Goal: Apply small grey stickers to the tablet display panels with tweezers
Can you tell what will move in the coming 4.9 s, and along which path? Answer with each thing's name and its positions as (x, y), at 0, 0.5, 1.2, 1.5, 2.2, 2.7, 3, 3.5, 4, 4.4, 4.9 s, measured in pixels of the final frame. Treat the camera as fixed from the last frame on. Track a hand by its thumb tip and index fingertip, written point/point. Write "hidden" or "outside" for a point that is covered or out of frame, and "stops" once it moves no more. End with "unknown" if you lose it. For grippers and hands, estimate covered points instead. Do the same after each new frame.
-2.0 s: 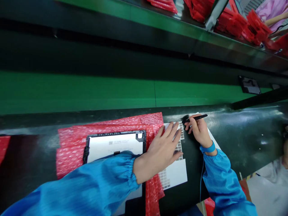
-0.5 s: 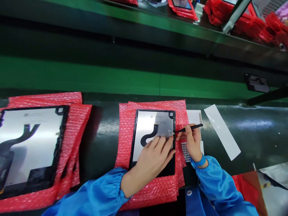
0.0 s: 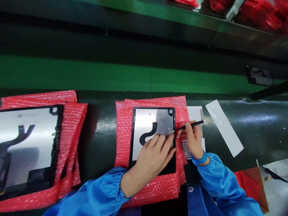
black tweezers: (190, 125) (190, 125) (205, 152) (205, 151) (207, 145) (157, 119) stops
tablet display panel: (153, 140) (153, 140) (153, 140) (153, 140) (153, 141) (158, 143) stops
red bubble wrap sleeve: (149, 150) (149, 150) (149, 150) (149, 150) (148, 153) (153, 155) stops
small grey sticker: hidden hidden hidden hidden (193, 152) (139, 129) stops
left hand: (172, 146)/(173, 134) (172, 146)/(174, 132) (173, 145)/(172, 131) (172, 145)/(172, 130) (134, 123)/(127, 106) (134, 126)/(134, 112) (135, 127)/(135, 112) (134, 129)/(135, 113) (134, 128)/(136, 113) (135, 128)/(135, 113) (139, 129)/(137, 114)
right hand: (187, 122)/(185, 127) (188, 122)/(186, 125) (201, 151)/(199, 152) (200, 151)/(198, 151) (207, 143)/(206, 147) (148, 116)/(154, 120) (147, 118)/(153, 122) (147, 119)/(152, 123) (147, 120)/(151, 123) (147, 121)/(151, 123) (147, 118)/(151, 122)

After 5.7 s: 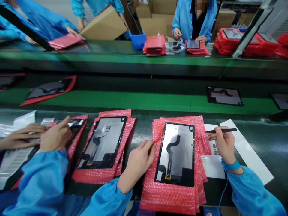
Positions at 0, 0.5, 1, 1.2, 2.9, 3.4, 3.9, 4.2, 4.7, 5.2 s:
black tweezers: (221, 131) (218, 135) (216, 136) (217, 136) (231, 131) (225, 137) (226, 138) (226, 138) (225, 137) (220, 134)
tablet display panel: (176, 153) (181, 151) (176, 95) (172, 94) (145, 100) stops
red bubble wrap sleeve: (172, 165) (174, 165) (171, 101) (168, 100) (138, 103) stops
tablet display panel: (225, 96) (225, 96) (225, 96) (225, 96) (173, 151) (174, 160) (176, 152) stops
left hand: (155, 145)/(154, 149) (167, 144)/(159, 133) (169, 86)/(165, 83) (167, 83)/(163, 80) (188, 182)/(184, 165) (194, 186)/(199, 185) outside/(222, 200) (212, 185)/(214, 157) (211, 181)/(209, 155) (214, 182)/(210, 162)
right hand: (216, 126)/(216, 129) (214, 132)/(213, 134) (216, 133)/(212, 135) (217, 132)/(212, 135) (229, 128)/(226, 129) (220, 136)/(220, 139) (220, 135)/(221, 138) (220, 135)/(221, 139) (219, 135)/(221, 138) (216, 131)/(216, 135)

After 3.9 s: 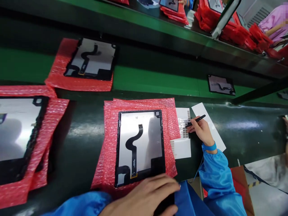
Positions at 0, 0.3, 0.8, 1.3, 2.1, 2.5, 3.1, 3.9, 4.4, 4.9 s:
black tweezers: (196, 121) (196, 121) (195, 120) (190, 118) (173, 122) (172, 121) (187, 126) (189, 151) (188, 149) (184, 132)
small grey sticker: hidden hidden hidden (176, 127) (159, 132) stops
left hand: (178, 202)/(185, 180) (179, 166)/(183, 140) (179, 162)/(179, 139) (180, 164)/(179, 146) (161, 153)/(162, 137) (162, 152)/(162, 135) (162, 150)/(161, 132) (170, 184)/(174, 160) (171, 183)/(174, 160) (163, 187)/(161, 164)
right hand: (191, 119)/(191, 122) (190, 119)/(191, 122) (190, 119)/(191, 122) (187, 115)/(186, 120) (169, 119)/(171, 124) (169, 119)/(170, 124) (182, 125)/(182, 128) (183, 151)/(183, 153) (183, 149)/(183, 153) (178, 129)/(178, 135)

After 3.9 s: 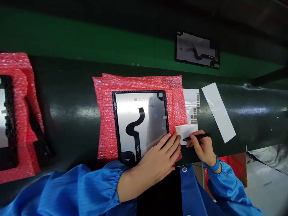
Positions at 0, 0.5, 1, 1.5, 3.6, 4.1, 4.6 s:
black tweezers: (197, 137) (196, 135) (195, 119) (138, 103) (192, 105) (189, 105) (190, 103)
tablet display panel: (141, 126) (141, 126) (141, 126) (141, 126) outside outside outside
red bubble wrap sleeve: (140, 132) (140, 132) (140, 132) (140, 132) outside outside outside
tablet display panel: (197, 50) (197, 50) (197, 50) (197, 50) (197, 50) (197, 50) outside
small grey sticker: hidden hidden (173, 127) (117, 115) hidden hidden hidden
left hand: (176, 166)/(180, 145) (177, 165)/(180, 145) (170, 172)/(168, 149) (153, 157)/(149, 133) outside (18, 18)/(13, 13) outside
right hand: (190, 137)/(189, 139) (190, 135)/(190, 138) (189, 115)/(187, 121) (125, 103)/(133, 107) (189, 102)/(186, 103) (187, 101)/(183, 103) (189, 99)/(183, 104)

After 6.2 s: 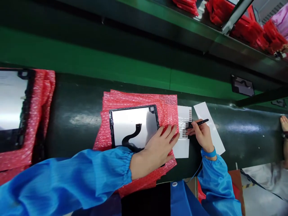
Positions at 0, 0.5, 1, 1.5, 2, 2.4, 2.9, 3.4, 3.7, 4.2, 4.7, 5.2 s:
black tweezers: (197, 124) (201, 123) (171, 120) (170, 121) (171, 120) (195, 137) (190, 145) (185, 156) (185, 155) (189, 147) (132, 120) (134, 120)
small grey sticker: hidden hidden hidden hidden hidden hidden hidden hidden hidden (173, 155) (110, 131) (114, 129)
left hand: (173, 156)/(179, 134) (172, 158)/(179, 135) (159, 156)/(159, 140) (157, 151)/(159, 134) (157, 150)/(159, 132) (157, 148)/(157, 130) (164, 182)/(170, 158) (162, 176)/(167, 159) (162, 176)/(167, 159) (165, 182)/(170, 160) (141, 171)/(142, 143) (136, 162)/(139, 146)
right hand: (192, 122)/(193, 124) (198, 119)/(196, 123) (167, 117)/(168, 122) (166, 117)/(168, 122) (167, 116)/(169, 121) (191, 134)/(190, 138) (187, 144)/(186, 145) (179, 155)/(179, 158) (180, 154)/(179, 158) (187, 143)/(186, 149) (122, 116)/(130, 122) (124, 116)/(129, 121)

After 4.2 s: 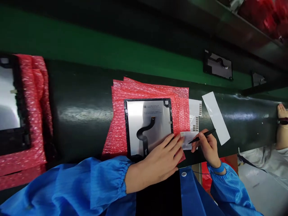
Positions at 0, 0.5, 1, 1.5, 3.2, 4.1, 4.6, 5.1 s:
black tweezers: (202, 137) (149, 113) (148, 112) (149, 111) (198, 113) (215, 110) (213, 111) (207, 122)
tablet display panel: (149, 130) (149, 130) (149, 130) (149, 130) hidden (98, 6) stops
red bubble wrap sleeve: (146, 138) (146, 138) (146, 138) (146, 138) hidden (104, 21) stops
tablet display panel: (218, 65) (218, 65) (218, 65) (218, 65) (218, 65) (173, 61) (161, 94) (147, 135)
small grey sticker: (187, 145) (127, 124) (129, 122) (128, 121) hidden hidden hidden hidden
left hand: (180, 167)/(182, 149) (156, 160)/(155, 135) (152, 152)/(152, 138) (153, 162)/(154, 135) unknown
right hand: (200, 133)/(198, 138) (139, 109)/(145, 115) (139, 109)/(142, 114) (140, 108)/(144, 111) (199, 112)/(192, 111) (218, 106)/(210, 106) (212, 108)/(206, 110) (204, 120)/(201, 122)

